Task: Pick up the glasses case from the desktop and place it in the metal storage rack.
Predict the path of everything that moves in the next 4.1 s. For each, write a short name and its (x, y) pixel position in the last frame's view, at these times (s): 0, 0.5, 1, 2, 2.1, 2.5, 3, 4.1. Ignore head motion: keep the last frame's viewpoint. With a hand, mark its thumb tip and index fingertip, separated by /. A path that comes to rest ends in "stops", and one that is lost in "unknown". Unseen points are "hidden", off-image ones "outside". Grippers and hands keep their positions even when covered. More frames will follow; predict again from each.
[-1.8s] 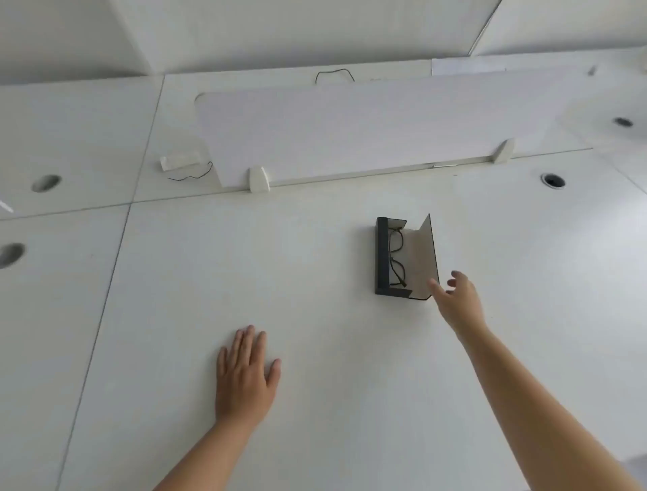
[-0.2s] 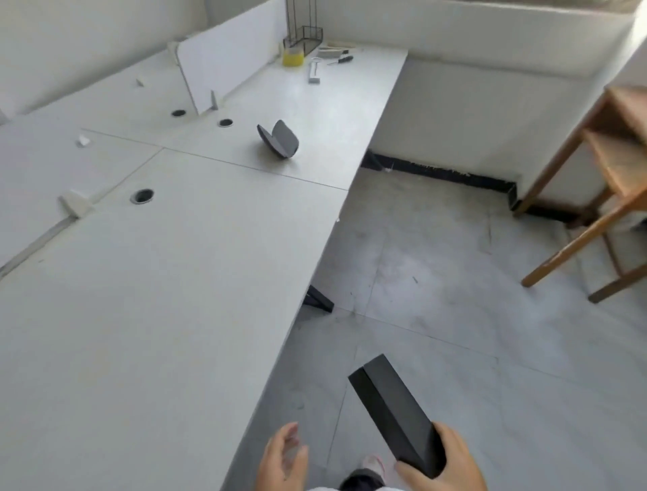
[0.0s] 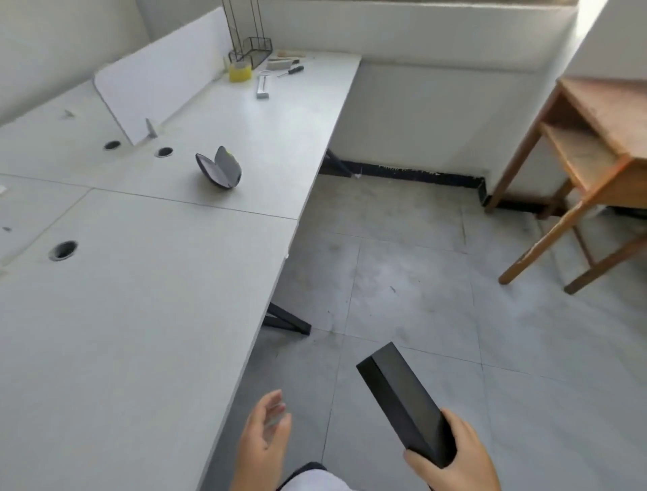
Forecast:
black rectangular glasses case: (406, 405) (400, 194) (427, 118) (363, 26) (357, 23) (314, 13) (263, 15) (249, 37)
left hand: (285, 421)/(285, 401) (335, 220)/(339, 203) (370, 146)/(373, 135) (343, 70)/(342, 59) (338, 72)/(338, 54) (311, 26)/(301, 36) (258, 32)/(251, 33) (248, 57)/(243, 61)
right hand: (398, 460)/(416, 424) (392, 237)/(405, 216) (422, 143)/(431, 141) (371, 45)/(367, 49) (364, 46)/(360, 42) (325, 33)/(311, 37) (270, 29)/(261, 20) (255, 48)/(249, 47)

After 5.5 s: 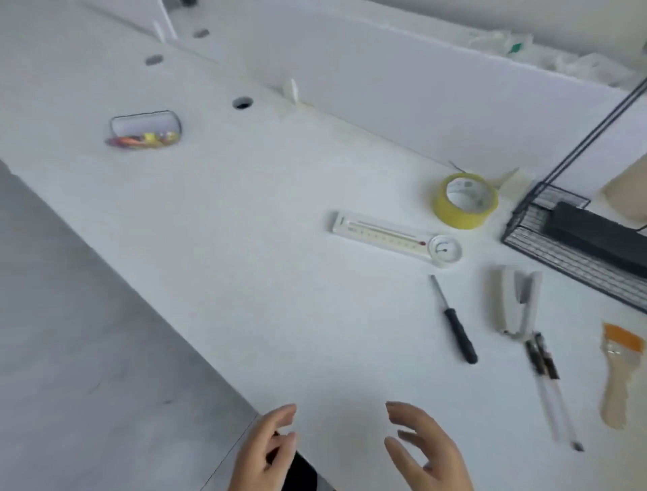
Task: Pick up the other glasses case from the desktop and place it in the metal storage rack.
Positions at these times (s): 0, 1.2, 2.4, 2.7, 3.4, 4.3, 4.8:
colorful cartoon glasses case: (145, 132) (145, 132) (95, 130) (45, 102) (37, 124) (62, 154) (62, 319)
left hand: (300, 436)/(308, 415) outside (69, 140)/(99, 116) outside/(61, 89) (2, 114)/(52, 101) (71, 134)/(70, 127) (88, 248)/(87, 236)
right hand: (382, 454)/(376, 417) (45, 194)/(32, 179) (69, 127)/(86, 135) (10, 101)/(36, 115) outside/(78, 125) (21, 158)/(74, 163) (46, 320)/(57, 316)

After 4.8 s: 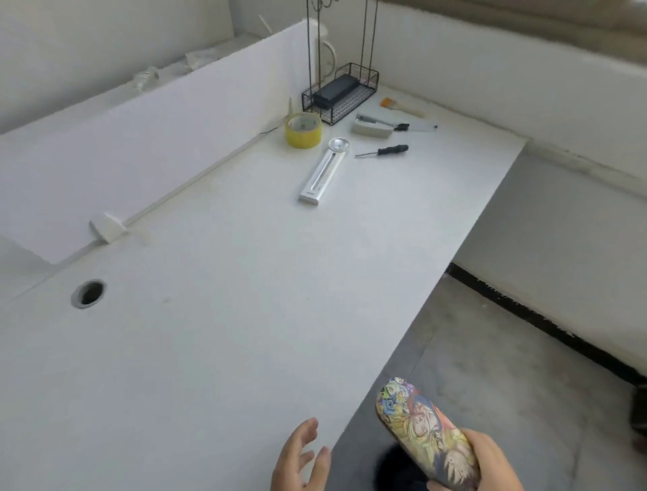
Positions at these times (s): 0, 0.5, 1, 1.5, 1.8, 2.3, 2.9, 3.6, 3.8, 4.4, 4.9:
colorful cartoon glasses case: (427, 433) (569, 303) (526, 135) (461, 105) (438, 79) (402, 69) (340, 71) (336, 79) stops
pair of black-capped clear pens: (412, 128) (412, 128) (412, 128) (412, 128) (412, 128) (412, 128) (412, 128) (412, 128) (412, 128) (412, 128) (407, 139)
wooden brush with orange bristles: (400, 107) (400, 107) (400, 107) (400, 107) (400, 107) (400, 107) (400, 107) (400, 107) (400, 107) (400, 107) (423, 114)
left hand: (327, 448)/(324, 427) (491, 305)/(494, 282) (472, 159)/(466, 148) (447, 123)/(432, 129) (411, 99)/(411, 92) (393, 66)/(384, 86) (338, 85)/(320, 83) (333, 93)/(316, 92) (332, 95)/(314, 93) (366, 75)/(353, 80) (450, 150)/(431, 142)
right hand: (432, 458)/(425, 443) (582, 308)/(575, 304) (527, 165)/(531, 144) (476, 124)/(465, 108) (449, 74)/(429, 78) (400, 65)/(395, 66) (350, 68)/(349, 59) (347, 75)/(344, 63) (348, 76)/(344, 64) (380, 80)/(377, 75) (430, 118)/(429, 116)

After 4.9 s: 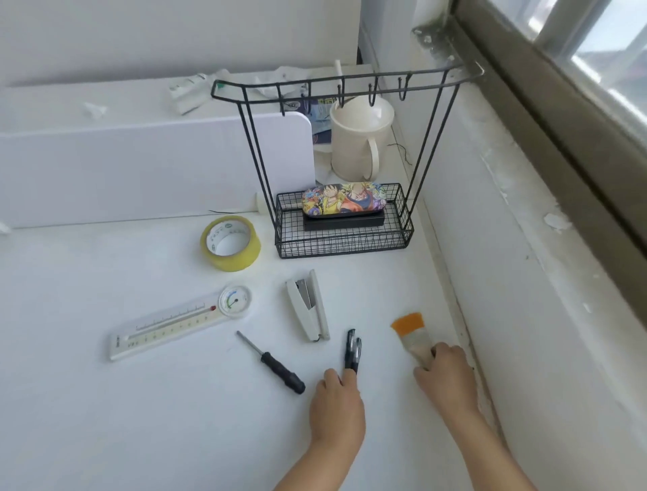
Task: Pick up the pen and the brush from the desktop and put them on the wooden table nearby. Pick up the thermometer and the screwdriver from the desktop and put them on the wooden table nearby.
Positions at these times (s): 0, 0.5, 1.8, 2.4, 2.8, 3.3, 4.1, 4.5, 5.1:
pair of black-capped clear pens: (351, 364) (317, 429) hidden hidden hidden hidden hidden hidden hidden
wooden brush with orange bristles: (421, 349) (411, 419) hidden hidden hidden hidden hidden hidden hidden
left hand: (375, 465)/(358, 417) (316, 444)/(308, 473) unknown
right hand: (422, 369)/(431, 360) (408, 440)/(408, 456) unknown

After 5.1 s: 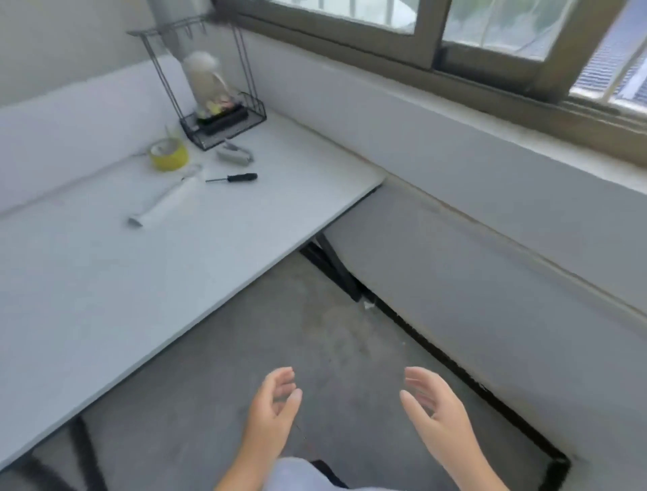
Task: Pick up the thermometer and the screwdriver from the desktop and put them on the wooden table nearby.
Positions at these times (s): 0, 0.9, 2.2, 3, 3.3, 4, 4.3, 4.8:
white thermometer with round dial: (167, 199) (167, 199) (210, 233) outside outside hidden outside hidden
black-handled screwdriver: (235, 178) (235, 178) (274, 236) outside outside hidden hidden hidden
left hand: (298, 391)/(299, 375) (175, 195)/(167, 186) (213, 238)/(203, 230) outside outside unknown
right hand: (398, 398)/(399, 379) (233, 167)/(231, 161) (269, 244)/(267, 238) outside outside unknown

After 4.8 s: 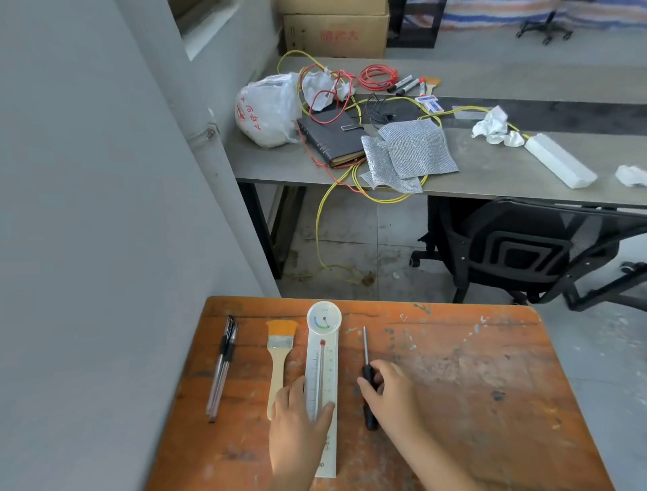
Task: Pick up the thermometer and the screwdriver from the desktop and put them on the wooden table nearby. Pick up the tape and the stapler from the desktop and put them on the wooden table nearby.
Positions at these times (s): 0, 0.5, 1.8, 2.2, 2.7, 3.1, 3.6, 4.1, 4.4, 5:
left hand: (330, 395)/(299, 368) (301, 439)/(290, 409) unknown
right hand: (359, 371)/(365, 361) (385, 426)/(387, 401) unknown

